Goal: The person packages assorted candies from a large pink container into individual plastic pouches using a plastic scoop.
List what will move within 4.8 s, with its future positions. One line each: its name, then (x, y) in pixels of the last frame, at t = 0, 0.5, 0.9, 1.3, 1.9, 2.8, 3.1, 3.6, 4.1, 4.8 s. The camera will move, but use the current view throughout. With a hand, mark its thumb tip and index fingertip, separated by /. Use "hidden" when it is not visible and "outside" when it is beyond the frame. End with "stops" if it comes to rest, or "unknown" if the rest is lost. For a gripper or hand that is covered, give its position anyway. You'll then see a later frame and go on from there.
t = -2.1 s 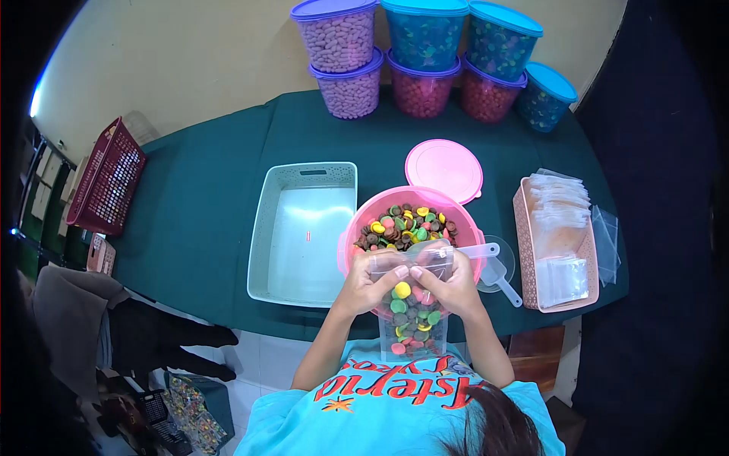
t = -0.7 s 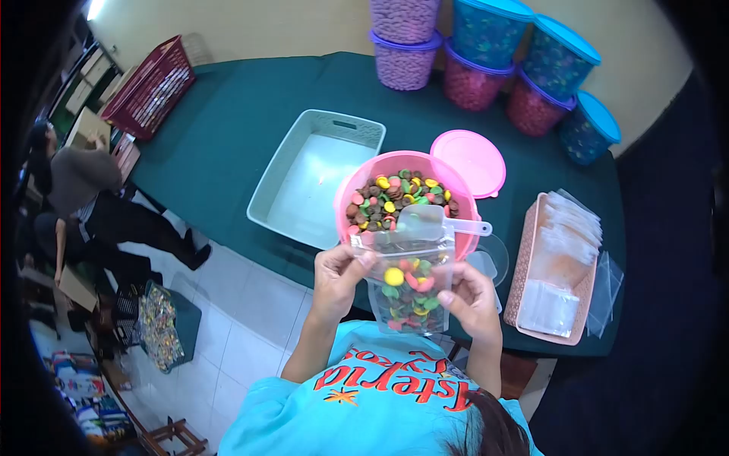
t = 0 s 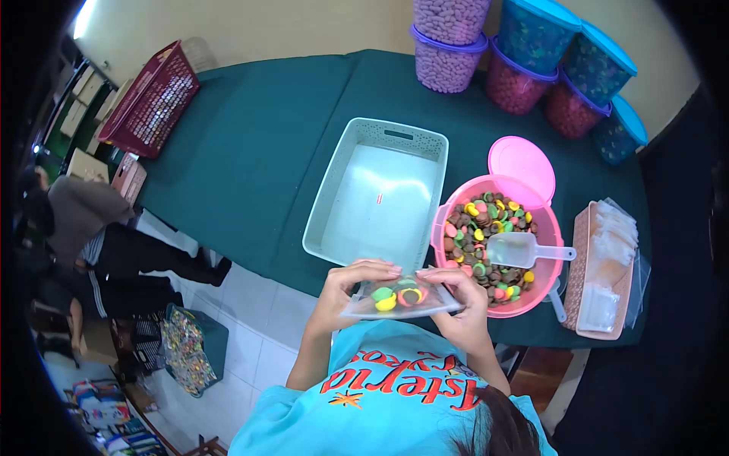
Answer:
clear plastic zip pouch: (401, 299) (385, 267) (386, 273) (387, 263) (383, 273) (396, 229) stops
left hand: (390, 300)/(394, 276) (373, 266)/(386, 254) (372, 283)/(390, 263) (367, 286)/(398, 252) (371, 273)/(392, 261) (341, 276)/(346, 267) (354, 312)/(385, 269) (503, 365)/(518, 348) (566, 352)/(586, 331) (575, 363)/(593, 344)
right hand: (424, 297)/(428, 279) (413, 300)/(418, 286) (407, 294)/(422, 280) (407, 288)/(426, 273) (406, 288)/(426, 271) (410, 297)/(431, 280) (417, 305)/(439, 287) (536, 340)/(536, 337) (586, 325)/(603, 314) (617, 319)/(617, 311)

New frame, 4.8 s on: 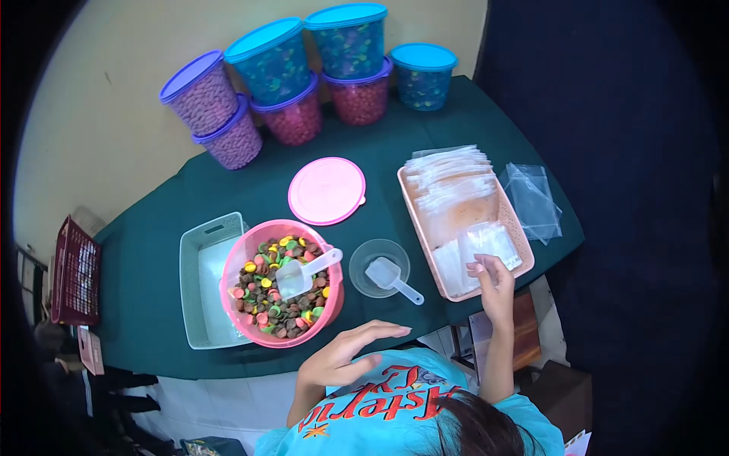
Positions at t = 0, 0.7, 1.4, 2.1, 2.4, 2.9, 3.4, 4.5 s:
clear plastic zip pouch: (476, 255) (233, 359) (225, 355) (247, 352) (252, 358) (257, 348) (249, 348) (250, 342)
left hand: (381, 362)/(403, 331) (259, 403)/(195, 338) (246, 392)/(203, 323) (269, 385)/(220, 322) (272, 393)/(237, 329) (278, 372)/(242, 317) (250, 363)/(227, 322) (200, 366)/(201, 348)
right hand: (477, 267)/(475, 257) (254, 376)/(237, 363) (230, 345)/(225, 343) (260, 335)/(245, 332) (269, 342)/(261, 345) (267, 349)/(260, 338) (275, 355)/(264, 347) (279, 350)/(274, 342)

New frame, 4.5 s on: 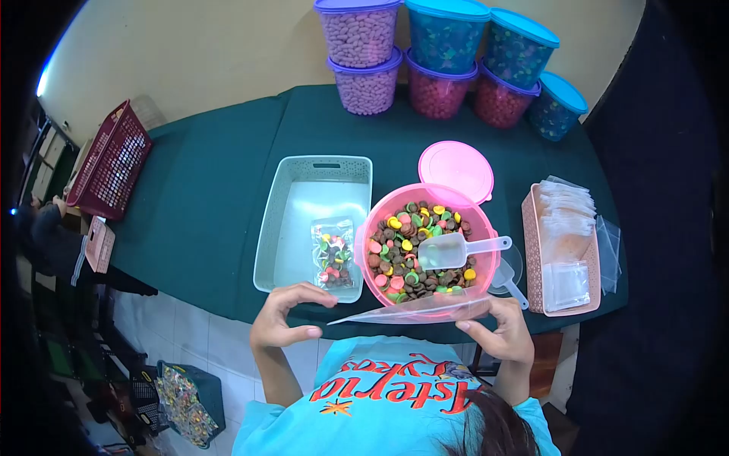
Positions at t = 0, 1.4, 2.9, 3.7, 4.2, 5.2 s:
clear plastic zip pouch: (416, 310) (351, 300) (339, 298) (338, 270) (345, 286) (360, 308)
large translucent plastic scoop: (449, 251) (449, 251) (444, 220) (410, 233) (410, 256) (435, 281)
left hand: (325, 328)/(331, 305) (344, 335)/(361, 272) (339, 320)/(341, 261) (341, 294)/(347, 237) (349, 319)/(355, 247) (393, 333)/(380, 273)
right hand: (458, 325)/(455, 315) (457, 275)/(456, 228) (460, 232)/(451, 206) (431, 241)/(410, 217) (430, 260)/(404, 233) (459, 295)/(441, 254)

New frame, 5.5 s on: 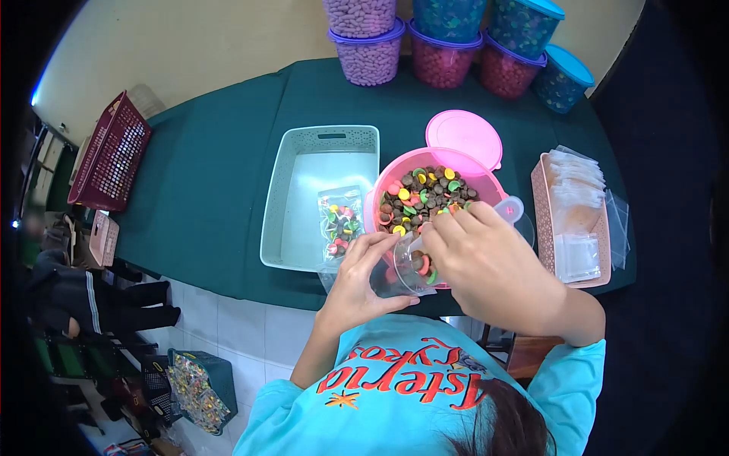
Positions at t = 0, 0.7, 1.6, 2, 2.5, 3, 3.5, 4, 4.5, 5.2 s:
clear plastic zip pouch: (382, 271) (375, 236) (346, 238) (336, 245) (345, 243) (343, 271) (348, 287) (367, 267) (400, 225) (306, 248)
large translucent plastic scoop: (431, 258) (459, 171) (402, 182) (394, 187) (400, 213) (439, 231) (430, 240) (439, 214) (429, 207) (441, 207)
left hand: (413, 301)/(398, 235) (392, 269)/(373, 201) (336, 259)/(350, 208) (321, 259)/(349, 209) (334, 264)/(352, 207) (345, 293)/(346, 228) (354, 316)/(349, 246) (390, 299)/(367, 236) (424, 258)/(400, 197) (232, 249)/(303, 186)
right hand: (459, 269)/(446, 248) (484, 176)/(463, 147) (417, 180)/(415, 177) (409, 187)/(406, 183) (416, 215)/(393, 208) (463, 230)/(432, 219) (447, 256)/(425, 222) (459, 229)/(437, 189) (448, 205)/(437, 172) (459, 220)/(454, 181)

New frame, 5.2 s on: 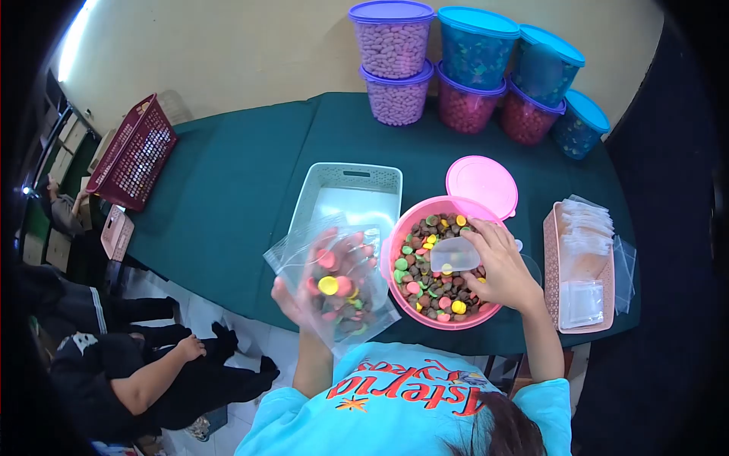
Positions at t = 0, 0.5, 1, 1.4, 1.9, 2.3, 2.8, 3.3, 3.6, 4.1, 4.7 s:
clear plastic zip pouch: (333, 287) (439, 312) (454, 297) (452, 292) (450, 302) (448, 323) (453, 314) (513, 296) (506, 305) (500, 300) (472, 292)
left hand: (263, 280)/(334, 230) (398, 277)/(430, 256) (440, 261)/(445, 261) (441, 258)/(438, 258) (455, 276)/(451, 260) (424, 308)/(442, 295) (425, 285)/(444, 275) (402, 253)/(390, 228) (416, 261)/(396, 231) (415, 263)/(393, 234) (434, 292)/(442, 257)
right hand: (471, 269)/(470, 234) (466, 282)/(457, 282) (483, 266)/(476, 270) (481, 259)/(471, 262) (460, 272)/(460, 254) (470, 311)/(454, 293) (451, 324)/(462, 282) (513, 326)/(513, 280) (516, 332)/(509, 283) (514, 331)/(508, 283) (453, 331)/(484, 282)

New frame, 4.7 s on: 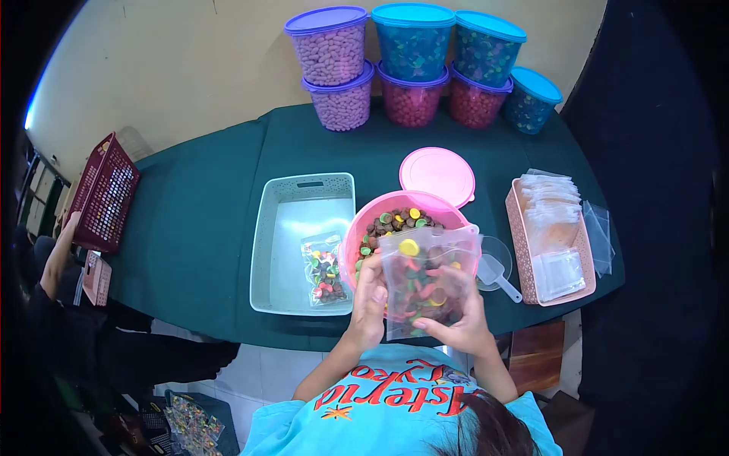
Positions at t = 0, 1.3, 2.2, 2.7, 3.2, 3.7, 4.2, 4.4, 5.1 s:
clear plastic zip pouch: (426, 283) (407, 308) (404, 323) (384, 353) (337, 356) (289, 301) (311, 271) (312, 281) (312, 281)
left hand: (384, 288)/(390, 252) (396, 272)/(398, 275) (407, 316)/(408, 308) (350, 343)/(348, 341) (297, 339)/(295, 338) (244, 272)/(249, 275) (279, 248)/(276, 245) (293, 274)/(291, 272) (536, 353)/(539, 338)
right hand: (416, 323)/(438, 271) (421, 269)/(421, 268) (413, 312)/(413, 300) (391, 343)/(395, 338) (355, 342)/(349, 337) (369, 326)/(368, 311) (433, 325)/(431, 319) (459, 326)/(459, 319) (546, 283)/(562, 269)

